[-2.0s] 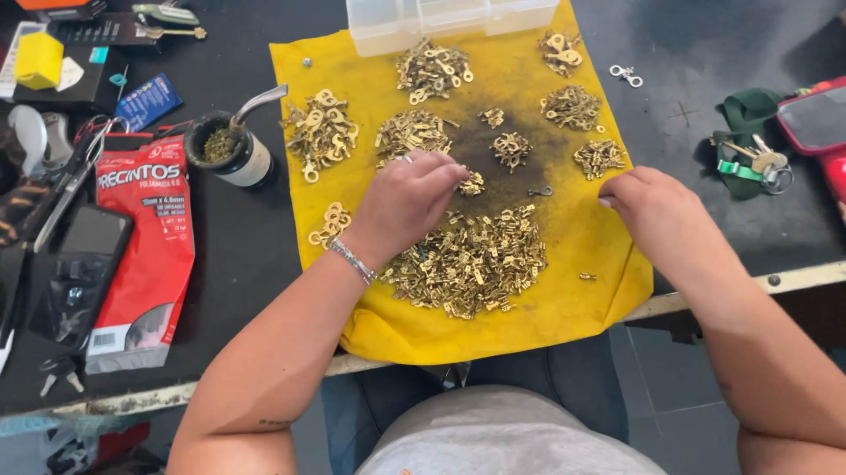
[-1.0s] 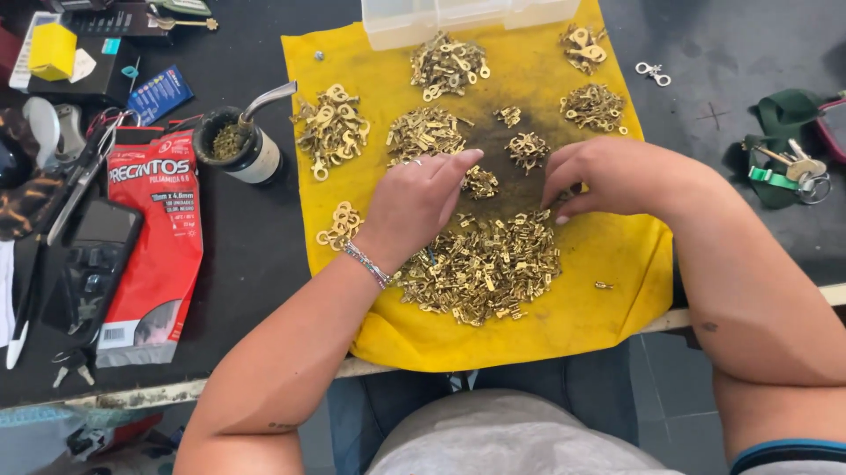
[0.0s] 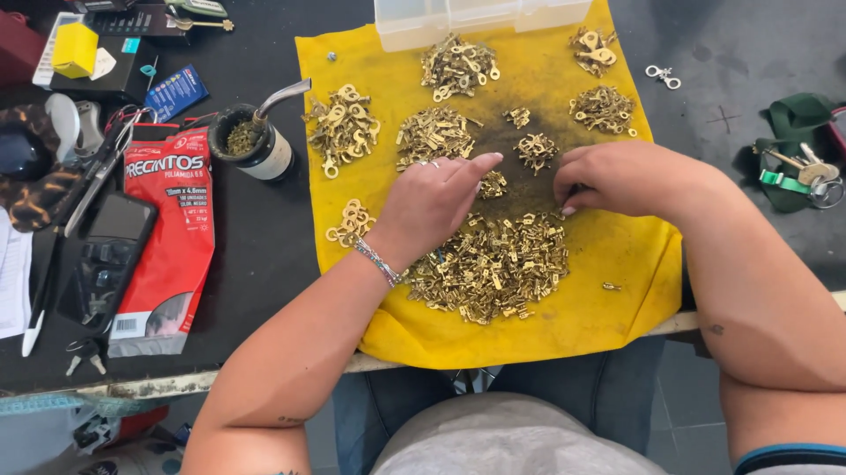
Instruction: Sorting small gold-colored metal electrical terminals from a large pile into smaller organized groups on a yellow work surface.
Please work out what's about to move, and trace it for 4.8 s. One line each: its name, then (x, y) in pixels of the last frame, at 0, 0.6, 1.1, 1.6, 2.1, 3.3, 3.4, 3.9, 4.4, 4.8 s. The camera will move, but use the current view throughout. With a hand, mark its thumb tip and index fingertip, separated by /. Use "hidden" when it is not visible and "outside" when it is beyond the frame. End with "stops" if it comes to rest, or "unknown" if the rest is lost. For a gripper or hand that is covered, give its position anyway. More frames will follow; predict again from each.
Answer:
small gold metal terminal: (560, 207) (500, 187) hidden hidden hidden hidden hidden hidden hidden hidden
small gold metal terminal: hidden hidden hidden (556, 207) (501, 181) hidden hidden hidden hidden hidden
left hand: (472, 183)/(494, 159) (495, 194)/(486, 191) (483, 181)/(477, 172) (491, 190)/(489, 184) (492, 185)/(495, 177) (471, 219)/(469, 201) (468, 219)/(467, 203) (499, 225)/(494, 216) (495, 230)/(493, 221) (500, 220)/(497, 214)
right hand: (567, 209)/(565, 207) (509, 193)/(509, 179) (567, 217)/(548, 206) (563, 213)/(561, 212) (515, 191)/(511, 171) (514, 186)/(512, 172) (521, 188)/(519, 179) (522, 229)/(522, 220) (519, 231)/(516, 213) (524, 232)/(519, 213)

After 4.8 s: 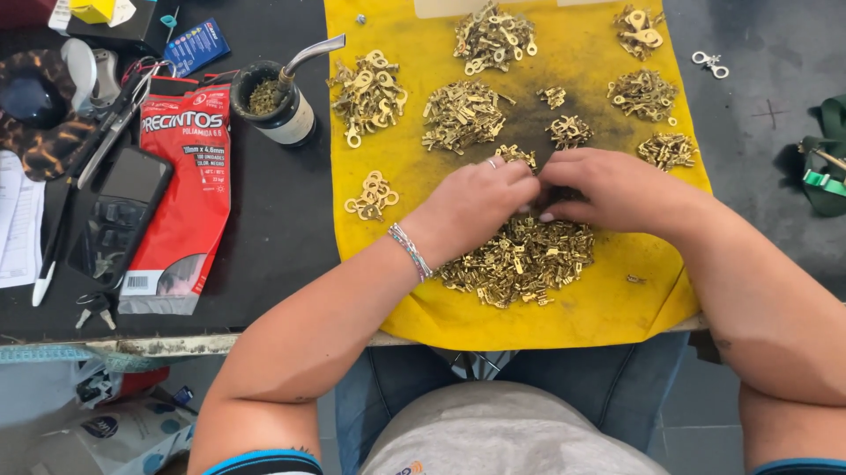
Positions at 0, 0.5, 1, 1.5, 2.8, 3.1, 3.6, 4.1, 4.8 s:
small gold metal terminal: hidden (546, 205) (535, 157) hidden hidden hidden hidden hidden hidden
small gold metal terminal: hidden hidden hidden hidden hidden hidden (532, 206) (527, 176) (531, 172)
left hand: (526, 204)/(523, 197) (497, 158)/(516, 147) (530, 210)/(523, 208) (517, 164)/(514, 152) (481, 244)/(497, 224) (483, 240)/(496, 225) (497, 227)/(510, 207) (523, 183)/(527, 174) (505, 158)/(510, 149)
right hand: (550, 217)/(547, 197) (554, 207)/(547, 200) (544, 154)/(541, 150) (569, 195)/(568, 184) (532, 223)/(536, 214) (534, 224)/(533, 214) (539, 210)/(535, 202) (534, 179)/(538, 167) (542, 181)/(541, 161)

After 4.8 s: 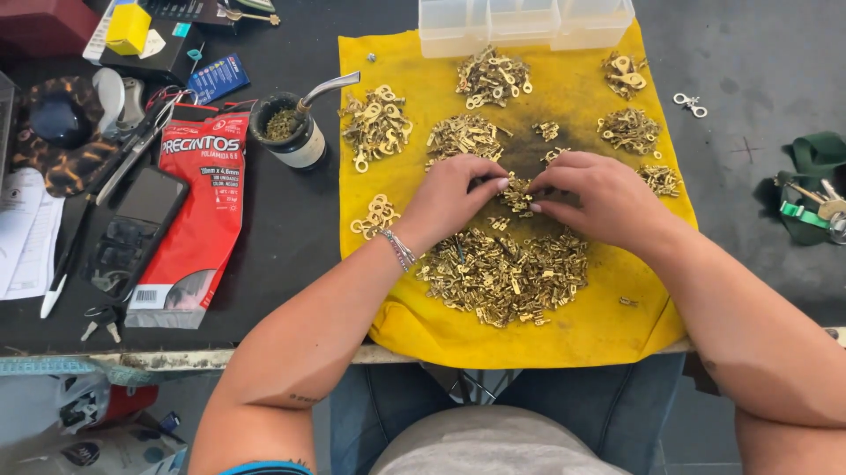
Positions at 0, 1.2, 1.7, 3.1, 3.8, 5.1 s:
left hand: (504, 185)/(508, 178) (488, 222)/(489, 207) (475, 220)/(472, 216) (500, 232)/(496, 232) (510, 212)/(507, 215) (500, 192)/(505, 183)
right hand: (538, 208)/(537, 189) (511, 222)/(514, 213) (527, 190)/(531, 178) (522, 229)/(523, 219) (512, 236)/(521, 219) (514, 242)/(516, 235)

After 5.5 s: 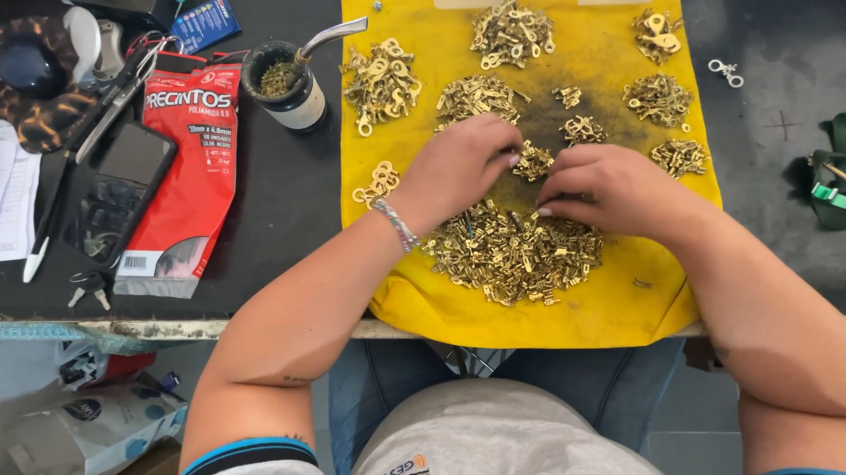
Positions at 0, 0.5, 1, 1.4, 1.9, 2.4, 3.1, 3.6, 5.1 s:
small gold metal terminal: (535, 215) (547, 161) hidden hidden hidden hidden hidden hidden hidden
small gold metal terminal: hidden hidden hidden hidden hidden (533, 152) (548, 158) (694, 152) hidden
left hand: (514, 163)/(517, 149) (509, 218)/(509, 209) (483, 183)/(481, 174) (494, 203)/(495, 197) (502, 211)/(502, 206) (511, 180)/(521, 169) (510, 184)/(517, 164) (499, 204)/(497, 193) (517, 161)/(513, 153)
right hand: (545, 210)/(546, 200) (556, 162)/(558, 153) (524, 217)/(525, 206) (517, 219)/(522, 209) (523, 207)/(531, 199) (545, 151)/(547, 144) (554, 166)/(558, 153) (698, 156)/(708, 149) (510, 213)/(515, 205)

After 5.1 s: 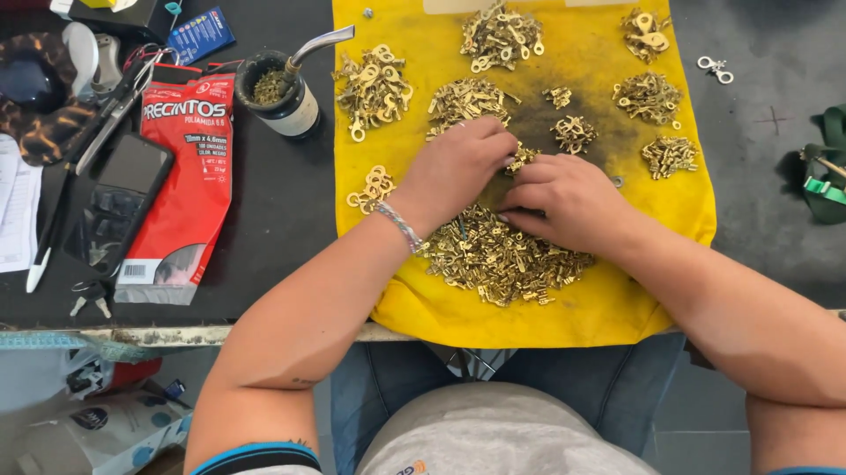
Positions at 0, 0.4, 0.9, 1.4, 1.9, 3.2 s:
small gold metal terminal: hidden hidden hidden (524, 178) (663, 72) hidden
left hand: (510, 162)/(506, 154) (500, 167)/(501, 159) (490, 219)/(487, 209) (513, 187)/(515, 170) (509, 218)/(502, 197) (527, 182)/(537, 157)
right hand: (504, 214)/(509, 206) (533, 153)/(534, 145) (541, 166)/(544, 155) (534, 191)/(536, 175) (665, 75)/(680, 72) (540, 189)/(541, 179)

